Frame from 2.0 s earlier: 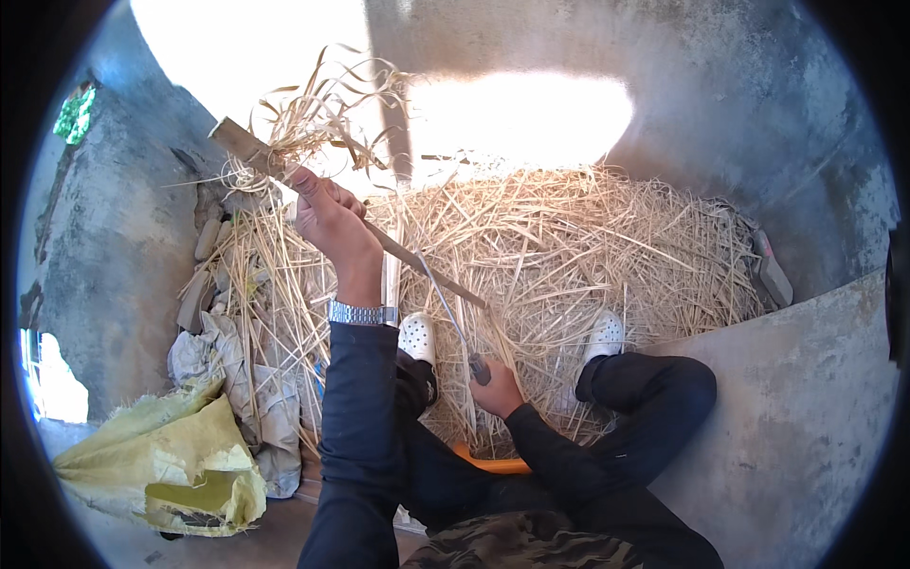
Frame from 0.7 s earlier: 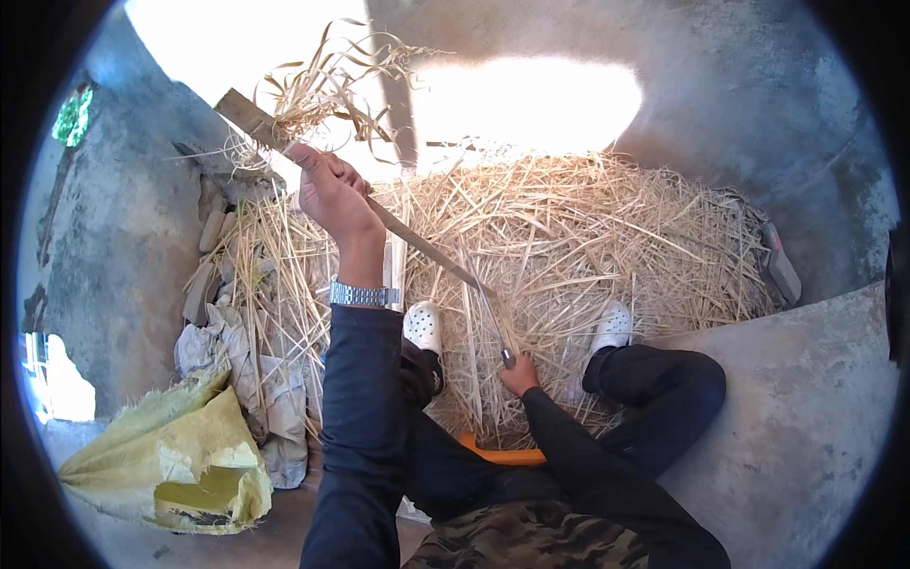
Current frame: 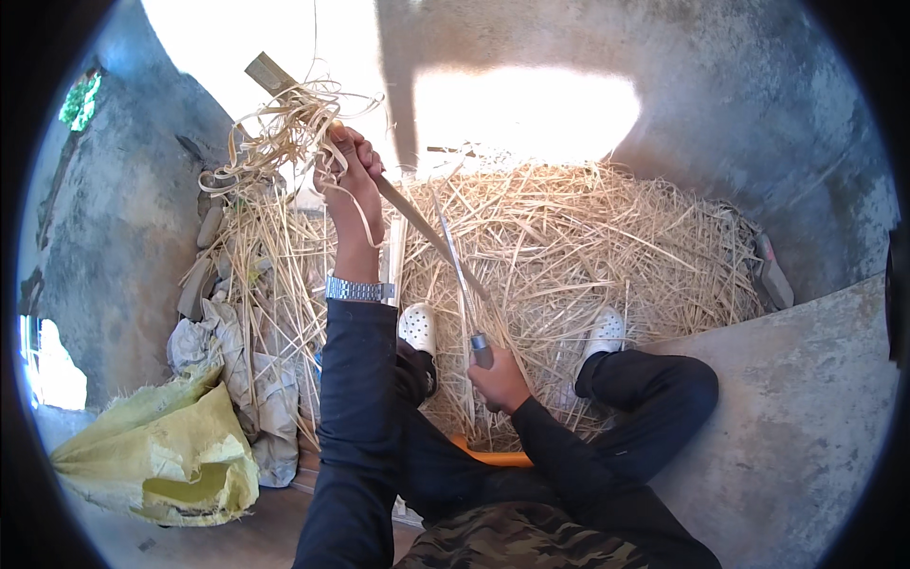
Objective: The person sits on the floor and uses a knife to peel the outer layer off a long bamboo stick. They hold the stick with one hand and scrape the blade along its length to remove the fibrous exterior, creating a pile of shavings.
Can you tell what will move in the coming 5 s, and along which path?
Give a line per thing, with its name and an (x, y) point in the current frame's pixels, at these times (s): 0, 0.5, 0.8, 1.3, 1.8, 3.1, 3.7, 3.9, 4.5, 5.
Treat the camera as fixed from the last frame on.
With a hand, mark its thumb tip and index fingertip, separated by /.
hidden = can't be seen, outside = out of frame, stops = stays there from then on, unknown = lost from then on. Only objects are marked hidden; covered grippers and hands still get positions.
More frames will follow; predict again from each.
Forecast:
long bamboo stick: (398, 202) (397, 206) (402, 210) (395, 216) (401, 208) (392, 208) (388, 207) (384, 206) (373, 221) (381, 215)
long-bladed knife: (464, 292) (439, 280) (472, 306) (456, 305) (478, 316) (465, 301) (439, 293) (487, 339) (441, 305) (425, 298)
left hand: (338, 130)/(353, 135) (338, 138)/(352, 149) (334, 140)/(358, 156) (315, 145)/(337, 149) (323, 137)/(344, 154) (335, 147)/(353, 154) (320, 154)/(344, 167) (317, 153)/(342, 166) (293, 165)/(317, 172) (307, 163)/(327, 172)
right hand: (473, 364)/(480, 366) (459, 351)/(465, 353) (479, 360)/(485, 363) (474, 368)/(479, 365) (488, 370)/(494, 367) (460, 366)/(465, 367) (456, 362)/(461, 364) (481, 372)/(483, 377) (451, 371)/(457, 371) (449, 370)/(452, 365)

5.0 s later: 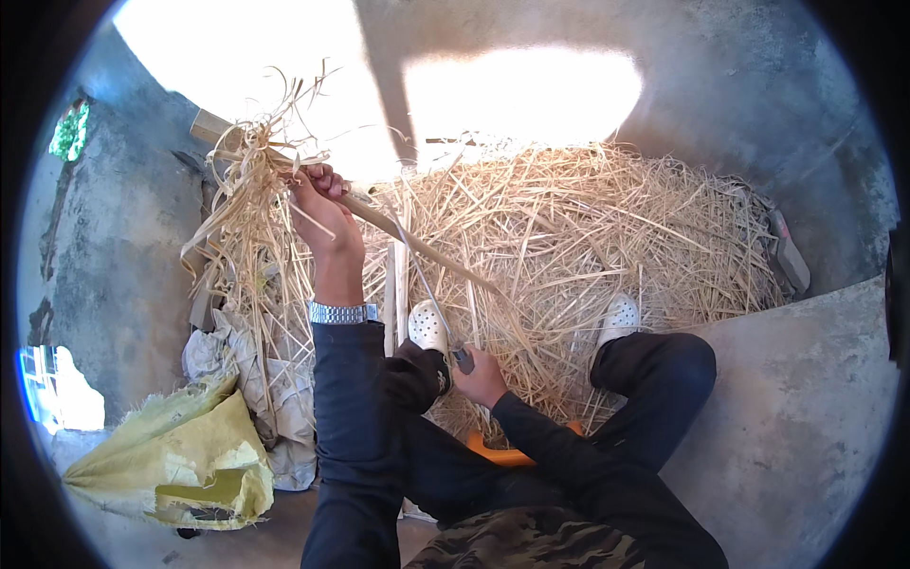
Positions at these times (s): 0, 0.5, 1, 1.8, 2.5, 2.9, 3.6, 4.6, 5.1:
long-bladed knife: (432, 294) (450, 295) (463, 295) (453, 302) (496, 335) (510, 338) (503, 325) (509, 313) (483, 307)
left hand: (292, 170)/(313, 177) (310, 153)/(336, 164) (308, 152)/(334, 155) (299, 176)/(323, 154) (296, 160)/(321, 138) (300, 163)/(323, 143) (296, 168)/(323, 147) (315, 162)/(322, 155) (315, 166)/(317, 166)
right hand: (460, 367)/(464, 362) (467, 362)/(472, 360) (468, 360)/(474, 361) (466, 364)/(471, 362) (498, 369)/(499, 367) (507, 373)/(512, 373) (499, 367)/(501, 370) (503, 360)/(505, 364) (484, 363)/(487, 363)

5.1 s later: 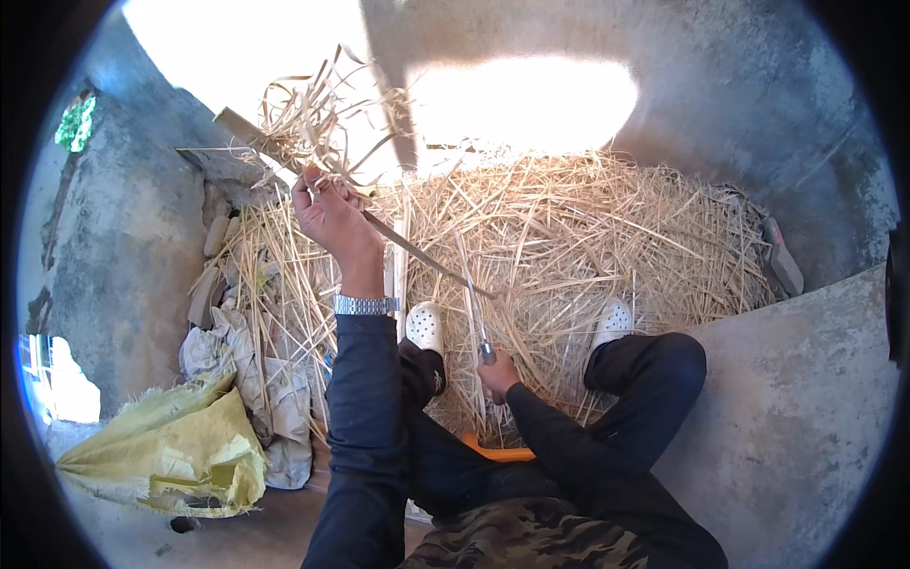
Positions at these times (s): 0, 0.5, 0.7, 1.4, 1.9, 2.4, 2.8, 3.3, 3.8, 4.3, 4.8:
long bamboo stick: (381, 228) (375, 234) (373, 236) (374, 234) (377, 232) (367, 238) (363, 244) (363, 249) (360, 249) (362, 243) (362, 234)
long-bladed knife: (475, 310) (488, 329) (468, 314) (481, 329) (509, 344) (423, 311) (466, 314) (442, 304) (441, 309) (431, 305) (448, 309)
left hand: (318, 171)/(320, 171) (304, 180)/(305, 182) (296, 182)/(301, 186) (292, 179)/(300, 184) (294, 177)/(297, 178) (284, 195)/(309, 202) (288, 209)/(308, 212) (279, 207)/(304, 214) (268, 215)/(296, 215) (277, 218)/(297, 215) (279, 196)/(306, 205)
right hand: (477, 364)/(479, 364) (482, 367)/(488, 368) (474, 368)/(478, 368) (492, 375)/(495, 371) (501, 374)/(506, 375) (454, 367)/(460, 364) (465, 371)/(470, 373) (460, 368)/(464, 371) (464, 365)/(468, 365) (467, 366)/(468, 356) (481, 367)/(484, 364)

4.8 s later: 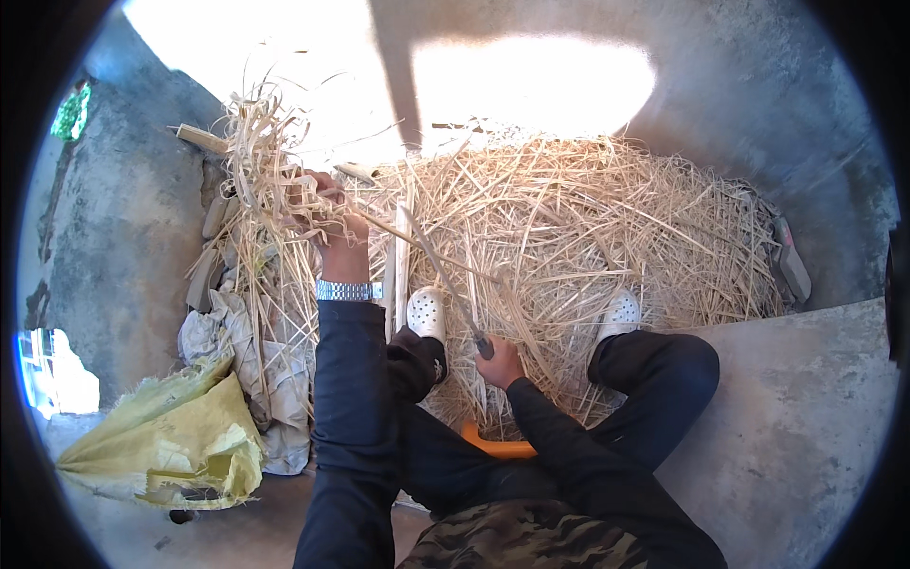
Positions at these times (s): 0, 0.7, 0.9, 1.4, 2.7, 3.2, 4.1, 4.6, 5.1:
long bamboo stick: (364, 216) (367, 212) (370, 214) (377, 215) (374, 226) (372, 227) (377, 220) (357, 232) (346, 234)
long-bladed knife: (454, 294) (512, 334) (485, 310) (506, 324) (496, 323) (505, 325) (515, 330) (519, 326) (508, 323)
left hand: (276, 174)/(304, 184) (280, 186)/(300, 191) (291, 177)/(310, 184) (286, 166)/(317, 175) (296, 185)/(320, 187) (286, 179)/(313, 199) (294, 175)/(314, 178) (252, 191)/(277, 187) (134, 371)/(151, 347)
right hand: (485, 356)/(488, 354) (503, 368)/(507, 368) (495, 360)/(500, 357) (497, 360)/(499, 363) (496, 364)/(497, 364) (502, 364)/(506, 363) (511, 364)/(513, 365) (514, 369)/(512, 371) (500, 378)/(504, 379)

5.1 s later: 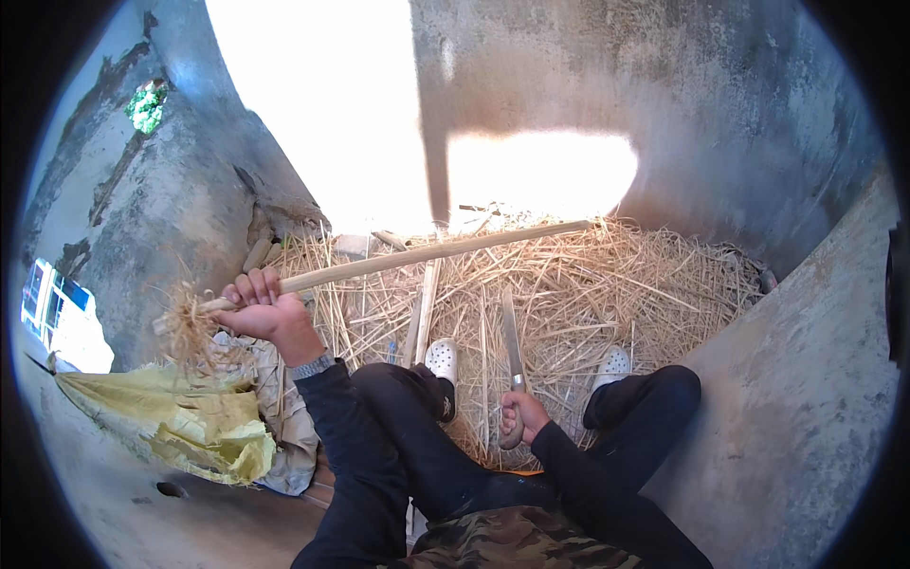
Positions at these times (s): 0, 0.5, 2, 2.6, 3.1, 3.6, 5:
long bamboo stick: (405, 257) (548, 289) (475, 255) (470, 247) (447, 247) (457, 255) (427, 241)
long-bladed knife: (513, 356) (627, 258) (622, 239) (475, 291) (450, 301) (485, 334) (525, 380)
left hand: (207, 317)/(238, 298) (329, 336)/(352, 341) (461, 186)/(478, 183) (415, 175)/(442, 201) (378, 186)/(409, 209) (398, 199)/(425, 222) (358, 190)/(388, 206)
right hand: (505, 401)/(508, 402) (570, 297)/(558, 300) (589, 325)/(590, 325) (474, 387)/(480, 386) (467, 384)/(474, 382) (489, 406)/(494, 403) (520, 413)/(523, 416)

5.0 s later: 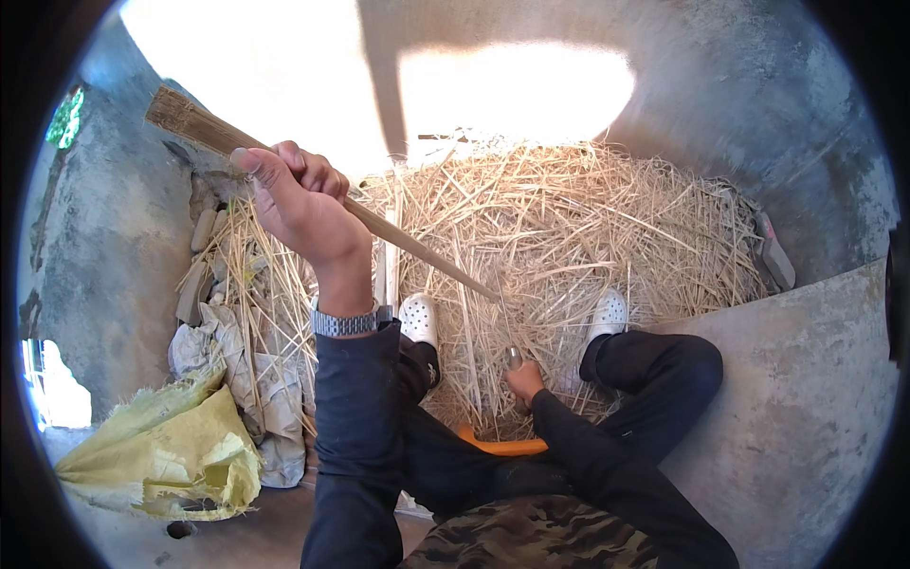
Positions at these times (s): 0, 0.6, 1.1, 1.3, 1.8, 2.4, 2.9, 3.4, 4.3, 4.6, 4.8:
long bamboo stick: (370, 220) (406, 208) (404, 226) (399, 229) (397, 236) (375, 248) (392, 232) (391, 233) (375, 232) (375, 230) (381, 239)
long-bladed knife: (509, 334) (505, 315) (509, 337) (507, 324) (509, 335) (490, 308) (496, 331) (498, 330) (502, 339) (507, 350) (500, 337)
left hand: (247, 166)/(304, 175) (306, 143)/(360, 160) (338, 132)/(376, 159) (324, 136)/(365, 168) (312, 151)/(364, 174) (271, 199)/(327, 215) (320, 151)/(358, 171) (315, 154)/(356, 164) (281, 185)/(334, 195) (287, 181)/(335, 195) (294, 180)/(341, 199)
right hand: (508, 372)/(512, 375) (501, 354)/(505, 353) (516, 374)/(518, 376) (507, 359)/(511, 363) (510, 370)/(511, 374) (496, 364)/(501, 367) (501, 377)/(505, 381) (504, 373)/(505, 376) (505, 378)/(507, 382) stops

